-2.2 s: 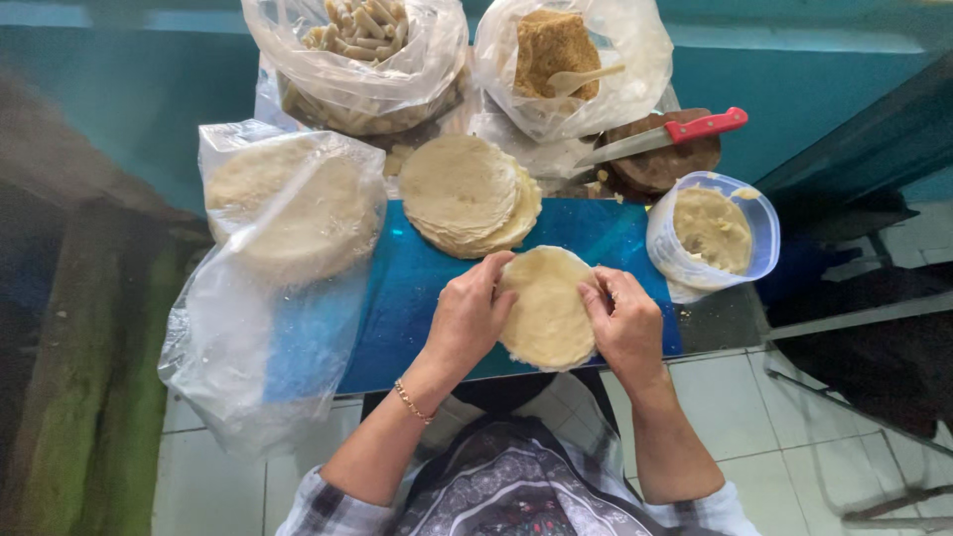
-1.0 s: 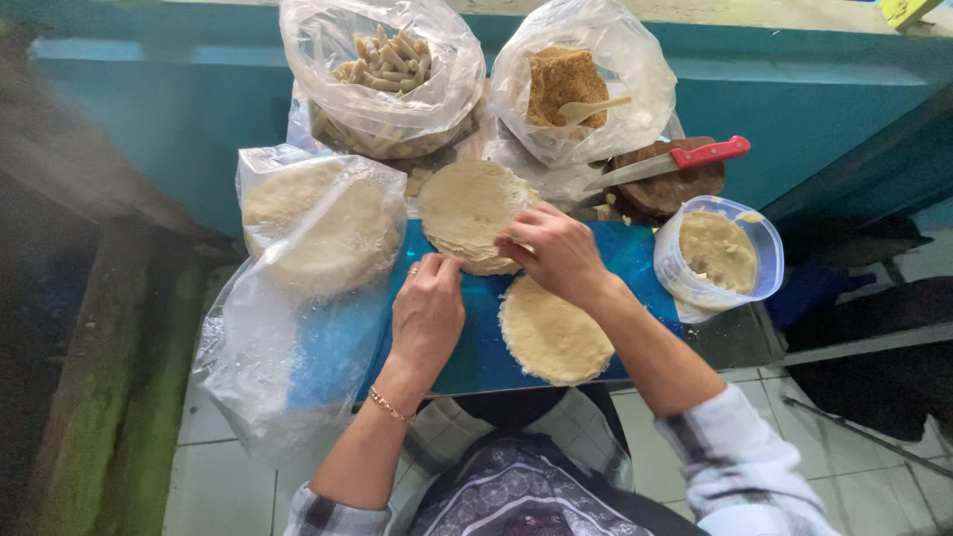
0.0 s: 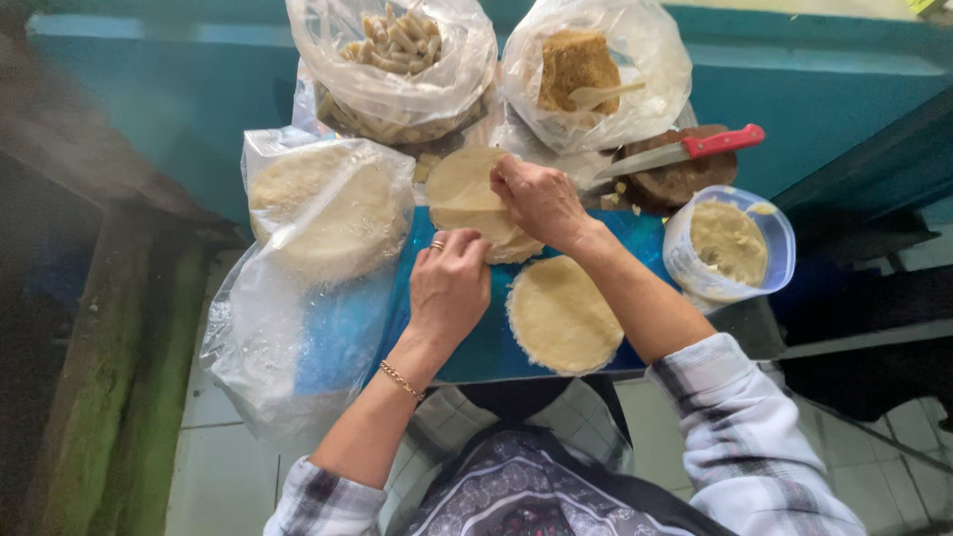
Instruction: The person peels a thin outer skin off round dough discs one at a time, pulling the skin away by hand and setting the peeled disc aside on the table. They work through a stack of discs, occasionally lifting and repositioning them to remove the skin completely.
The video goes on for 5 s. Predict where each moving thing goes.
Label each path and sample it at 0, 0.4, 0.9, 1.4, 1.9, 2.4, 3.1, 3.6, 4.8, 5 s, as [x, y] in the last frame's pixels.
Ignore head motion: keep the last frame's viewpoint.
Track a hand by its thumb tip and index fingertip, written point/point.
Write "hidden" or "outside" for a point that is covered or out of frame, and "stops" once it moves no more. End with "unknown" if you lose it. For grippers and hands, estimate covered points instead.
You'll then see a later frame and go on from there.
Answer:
thin round dough wrapper: [475, 189] [483, 181] [476, 167] [493, 151] [600, 157] [575, 327] [567, 314] stops
left hand: [479, 259]/[482, 240] [460, 188]/[463, 187] [456, 205]/[444, 164] [454, 208]/[452, 201] [486, 218]/[486, 174] [549, 317]/[538, 314] [534, 299]/[523, 265] [446, 233]/[451, 228] [478, 281]/[495, 254] [483, 290]/[498, 253]
right hand: [496, 183]/[503, 178] [491, 199]/[497, 171] [483, 155]/[489, 145] [525, 99]/[534, 100] [607, 123]/[615, 123] [596, 302]/[598, 300] [570, 278]/[591, 253] [474, 238]/[484, 221] [515, 250]/[515, 239] [512, 237]/[518, 228]

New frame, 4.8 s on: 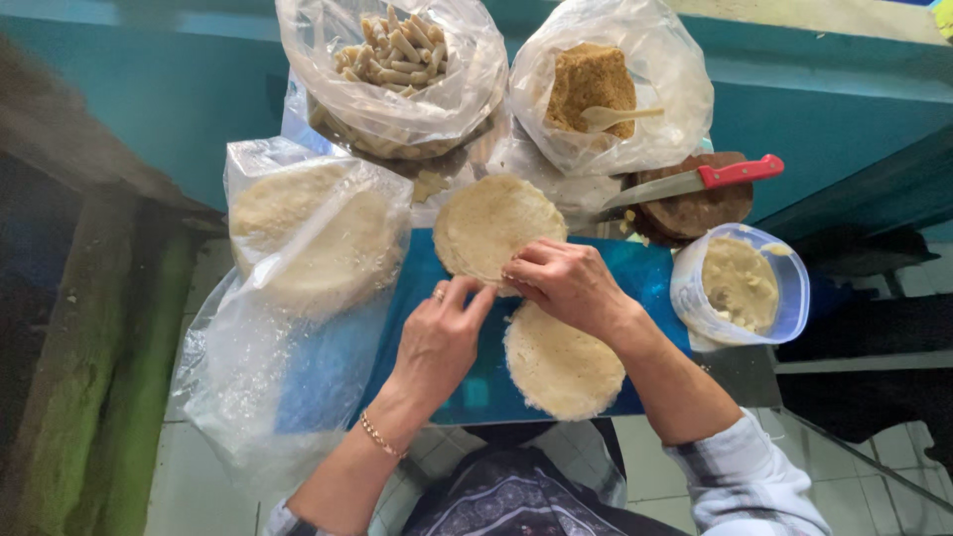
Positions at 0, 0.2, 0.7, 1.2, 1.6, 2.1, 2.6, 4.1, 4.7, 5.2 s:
thin round dough wrapper: [497, 228] [496, 222] [498, 218] [496, 213] [499, 215] [502, 213] [516, 198] [569, 355] stops
left hand: [470, 316]/[490, 289] [475, 324]/[493, 286] [483, 328]/[498, 287] [461, 318]/[476, 254] [469, 315]/[482, 257] [459, 321]/[479, 267] [462, 320]/[481, 268] [530, 356]/[527, 319] [456, 313]/[457, 295] [473, 281]/[469, 259]
right hand: [511, 286]/[512, 274] [508, 270]/[516, 262] [532, 242]/[533, 239] [497, 293]/[503, 251] [496, 277]/[504, 248] [477, 243]/[491, 238] [516, 165]/[535, 166] [590, 321]/[599, 313] [490, 288]/[501, 268] [506, 251]/[508, 244]

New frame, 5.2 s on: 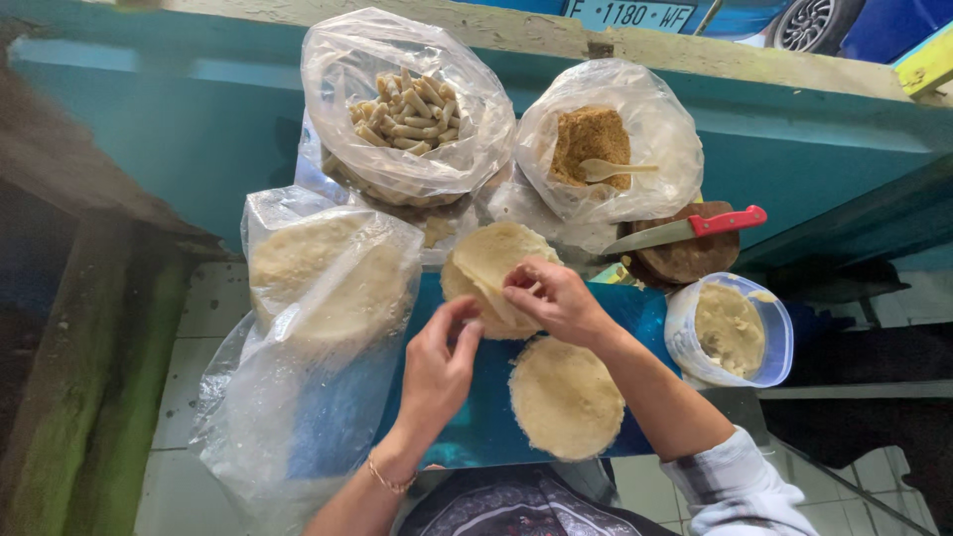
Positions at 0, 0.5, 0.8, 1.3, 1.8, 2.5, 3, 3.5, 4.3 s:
thin round dough wrapper: [503, 272] [504, 270] [506, 272] [507, 279] [515, 287] [510, 294] [516, 303] [546, 284] [648, 316]
thin round dough wrapper: hidden hidden hidden hidden hidden hidden hidden [490, 299] [456, 318]
left hand: [475, 326]/[471, 304] [477, 290]/[480, 295] [480, 299]/[485, 305] [476, 298]/[481, 304] [486, 300]/[494, 307] [493, 302]/[492, 308] [504, 323]/[503, 310] [466, 317]/[465, 302] [438, 310]/[435, 301]
right hand: [506, 295]/[507, 288] [497, 297]/[498, 291] [500, 310]/[501, 301] [505, 318]/[505, 313] [502, 315]/[507, 306] [517, 305]/[512, 307] [527, 281]/[529, 282] [586, 243]/[588, 250] [646, 322]/[645, 320]

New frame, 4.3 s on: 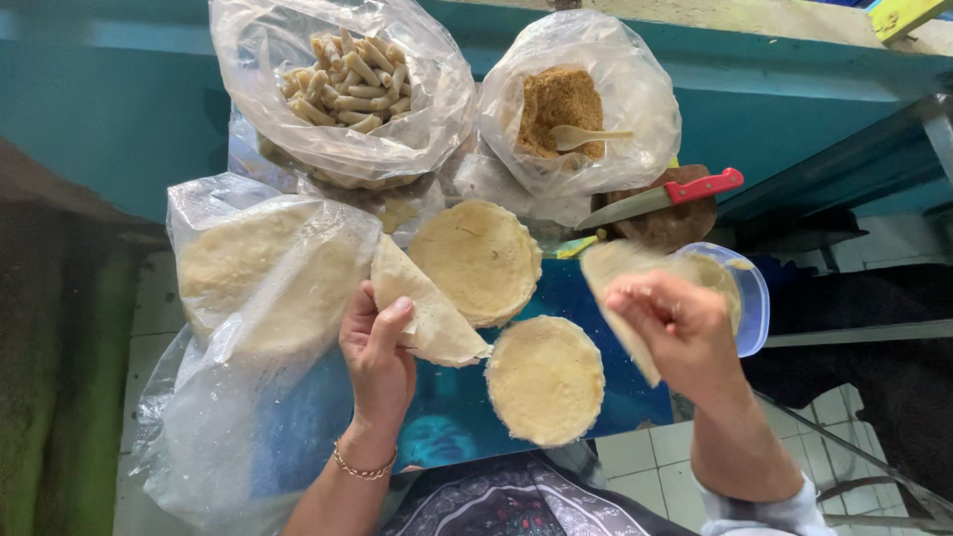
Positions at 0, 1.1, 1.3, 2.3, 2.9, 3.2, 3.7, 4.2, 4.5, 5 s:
thin round dough wrapper: [625, 295] [544, 380] [543, 378] [547, 390] [547, 390] [547, 390] [547, 390] [547, 390] [547, 390] hidden
thin round dough wrapper: [421, 310] [428, 302] [440, 301] [480, 293] [494, 308] [492, 301] [503, 309] [593, 302] [585, 329] [542, 381]
thin round dough wrapper: hidden hidden hidden hidden hidden hidden hidden [443, 327] [390, 338] [404, 338]
left hand: [401, 302]/[397, 293] [416, 304]/[416, 294] [430, 307]/[433, 295] [477, 328]/[467, 320] [496, 320]/[496, 314] [453, 314]/[461, 317] [480, 343]/[469, 305] [387, 323]/[396, 313] [373, 323]/[380, 317] [387, 328]/[394, 323]
right hand: [625, 302]/[623, 300] [571, 336]/[574, 325] [567, 331]/[574, 310] [486, 333]/[498, 297] [501, 319]/[513, 306] [528, 280]/[528, 275] [517, 306]/[515, 302] [650, 279]/[640, 283] [603, 352]/[592, 344] [553, 363]/[555, 345]

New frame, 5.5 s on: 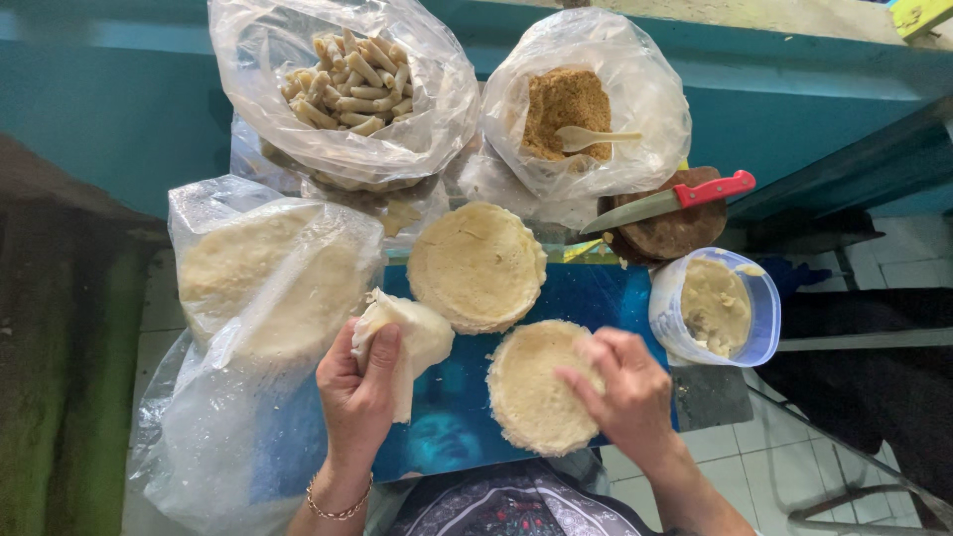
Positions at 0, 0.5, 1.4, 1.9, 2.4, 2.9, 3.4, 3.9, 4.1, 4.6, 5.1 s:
thin round dough wrapper: [407, 342] [410, 345] [496, 330] [478, 328] [477, 326] [474, 338] [487, 335] [487, 339] [490, 338] [516, 335] [506, 336]
left hand: [389, 332]/[397, 326] [396, 333]/[405, 326] [482, 346]/[488, 320] [476, 339]/[477, 331] [482, 353]/[482, 343] [475, 328]/[471, 332] [499, 358]/[490, 349] [476, 346]/[470, 317] [479, 324]/[477, 314] [472, 339]/[471, 325] [492, 328]/[492, 319]
right hand: [553, 380]/[575, 352] [524, 431]/[532, 421] [503, 372]/[533, 338] [497, 345]/[498, 317] [503, 344]/[503, 328] [508, 342]/[502, 331] [505, 358]/[528, 348] [514, 333]/[507, 314] [525, 325]/[520, 312] [532, 312]/[550, 311] [529, 321]/[535, 288]

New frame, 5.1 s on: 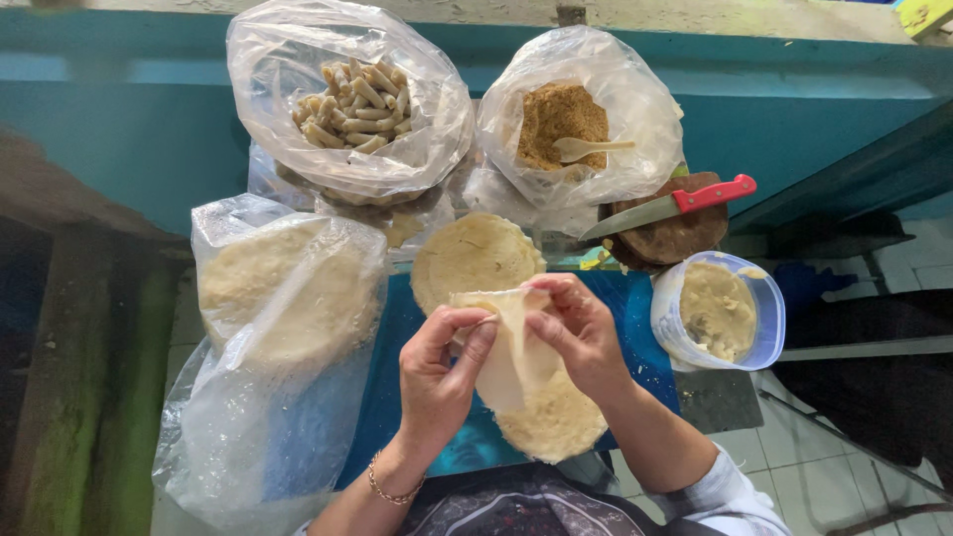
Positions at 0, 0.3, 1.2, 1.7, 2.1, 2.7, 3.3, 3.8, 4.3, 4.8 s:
thin round dough wrapper: [506, 339] [517, 336] [633, 332] [539, 406] [547, 400] [549, 396] [551, 423] hidden hidden hidden
thin round dough wrapper: hidden hidden [414, 350] [424, 352] [427, 353] [452, 361] [533, 377] [555, 380] [549, 389] [547, 394]
left hand: [490, 331]/[491, 322] [471, 328]/[475, 320] [379, 342]/[379, 330] [389, 341]/[388, 331] [392, 343]/[394, 335] [430, 351]/[431, 341] [495, 359]/[504, 353] [519, 406]/[534, 396] [498, 428]/[516, 417] [507, 424]/[508, 412]
right hand: [529, 325]/[534, 293] [535, 313]/[542, 300] [629, 332]/[626, 326] [562, 376]/[561, 361] [576, 365]/[577, 350] [575, 358]/[596, 328] [578, 367]/[574, 359] [592, 414]/[581, 401] [579, 443]/[569, 425] [582, 397]/[585, 379]

